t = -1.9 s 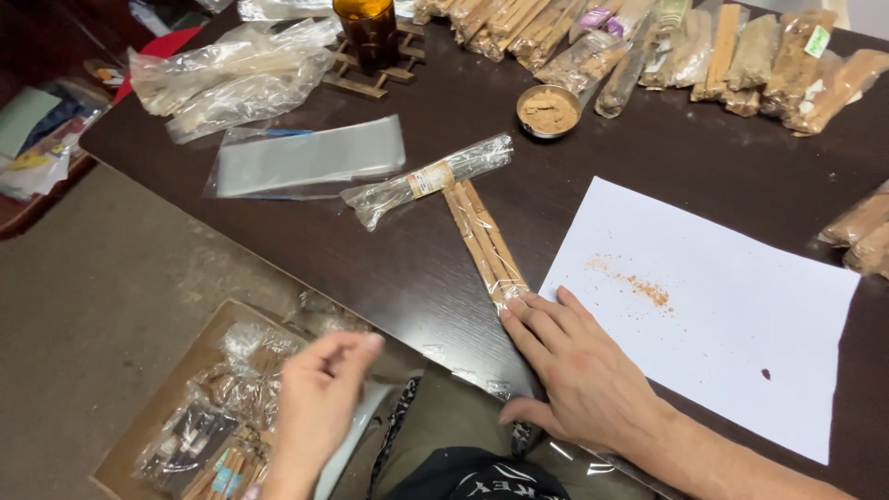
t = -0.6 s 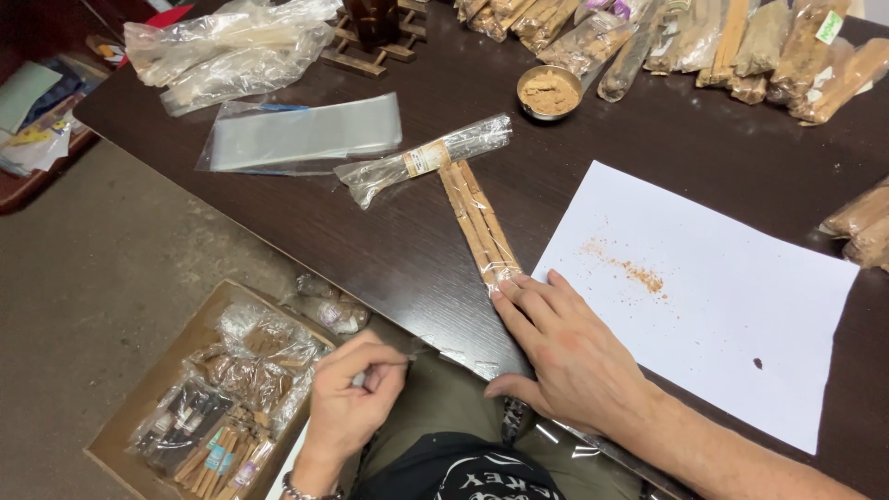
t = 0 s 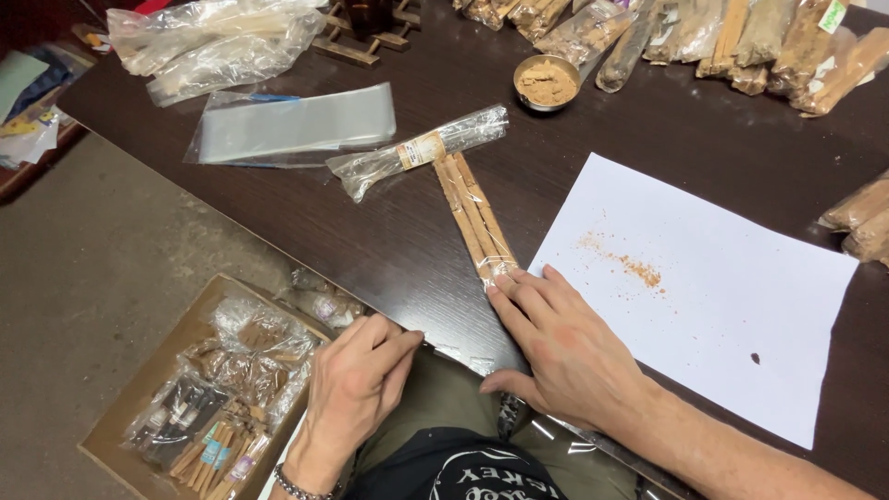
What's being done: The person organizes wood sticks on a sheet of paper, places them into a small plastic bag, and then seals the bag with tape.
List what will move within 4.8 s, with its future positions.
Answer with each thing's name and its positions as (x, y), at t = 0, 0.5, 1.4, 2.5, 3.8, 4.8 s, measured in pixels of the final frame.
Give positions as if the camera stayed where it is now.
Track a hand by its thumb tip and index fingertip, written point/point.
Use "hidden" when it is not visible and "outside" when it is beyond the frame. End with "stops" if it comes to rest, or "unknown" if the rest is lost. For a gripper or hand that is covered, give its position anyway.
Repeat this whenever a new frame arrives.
small piece of clear tape: (422, 342) (411, 353) (406, 330) (385, 317) stops
small piece of clear tape: (447, 351) (447, 351) (447, 351) (447, 351) (444, 360) (447, 378)
left hand: (412, 340)/(416, 339) (406, 365)/(411, 364) (400, 338)/(394, 310) (422, 365)/(427, 337) (441, 379)/(428, 390) (444, 386)/(442, 392)

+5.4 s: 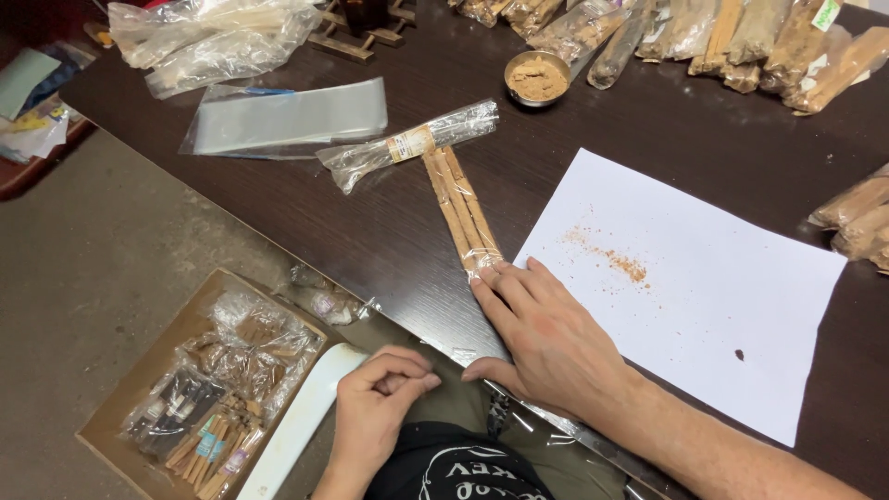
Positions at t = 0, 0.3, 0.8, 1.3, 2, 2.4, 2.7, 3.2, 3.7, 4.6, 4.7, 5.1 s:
clear bag of three wood sticks: (463, 214) (464, 213) (465, 212) (460, 204) (467, 198) (469, 199) (467, 201) (468, 202) (469, 200) (459, 209) (459, 201) (482, 207)
small piece of clear tape: (432, 375) (426, 377) (417, 373) (414, 361) hidden hidden hidden hidden hidden hidden hidden hidden
left hand: (435, 377)/(427, 381) (432, 386)/(427, 376) (415, 372)/(382, 376) (401, 343)/(375, 338) (493, 254)/(503, 213) (495, 248)/(504, 209) (485, 251)/(485, 195) (473, 211)/(497, 192) (452, 285)/(500, 234) (457, 225)/(498, 215) (456, 217)/(493, 204) (502, 188)/(488, 135)
right hand: (456, 380)/(474, 280) (455, 380)/(474, 280) (454, 380)/(476, 281) (450, 376)/(469, 276) (451, 378)/(474, 274) (452, 382)/(476, 274) (451, 377)/(478, 277) (452, 379)/(477, 276) (450, 379)/(478, 278) (620, 256)/(623, 237) (672, 271)/(671, 261) (728, 388)/(778, 311)

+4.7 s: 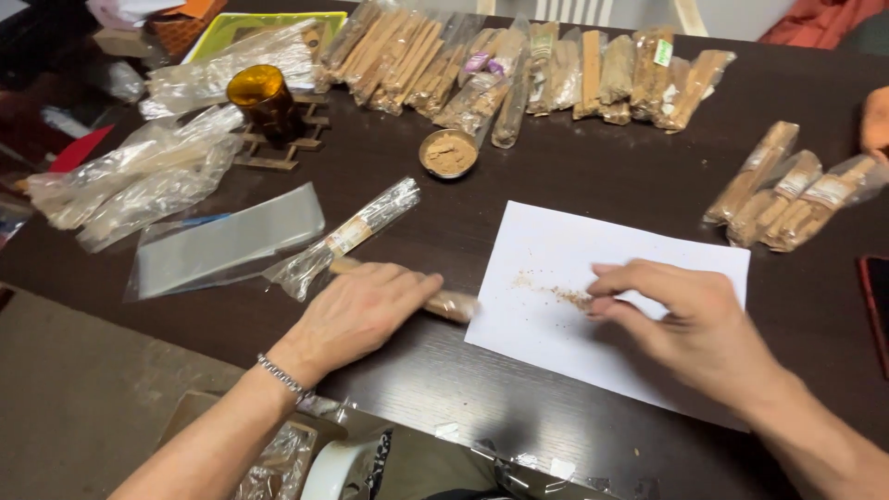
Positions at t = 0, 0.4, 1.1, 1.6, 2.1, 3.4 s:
clear bag of three wood sticks: (407, 289) (429, 288) (484, 272) (512, 219) (491, 269) (406, 303)
left hand: (409, 302)/(438, 283) (442, 268)/(418, 220) (488, 273)/(466, 200) (488, 355)/(469, 235) (496, 321)/(450, 218) (375, 319)/(332, 253)
right hand: (600, 312)/(597, 304) (687, 391)/(706, 309) (581, 287)/(596, 197) (505, 181)/(516, 99) (479, 242)/(490, 144) (845, 360)/(831, 328)

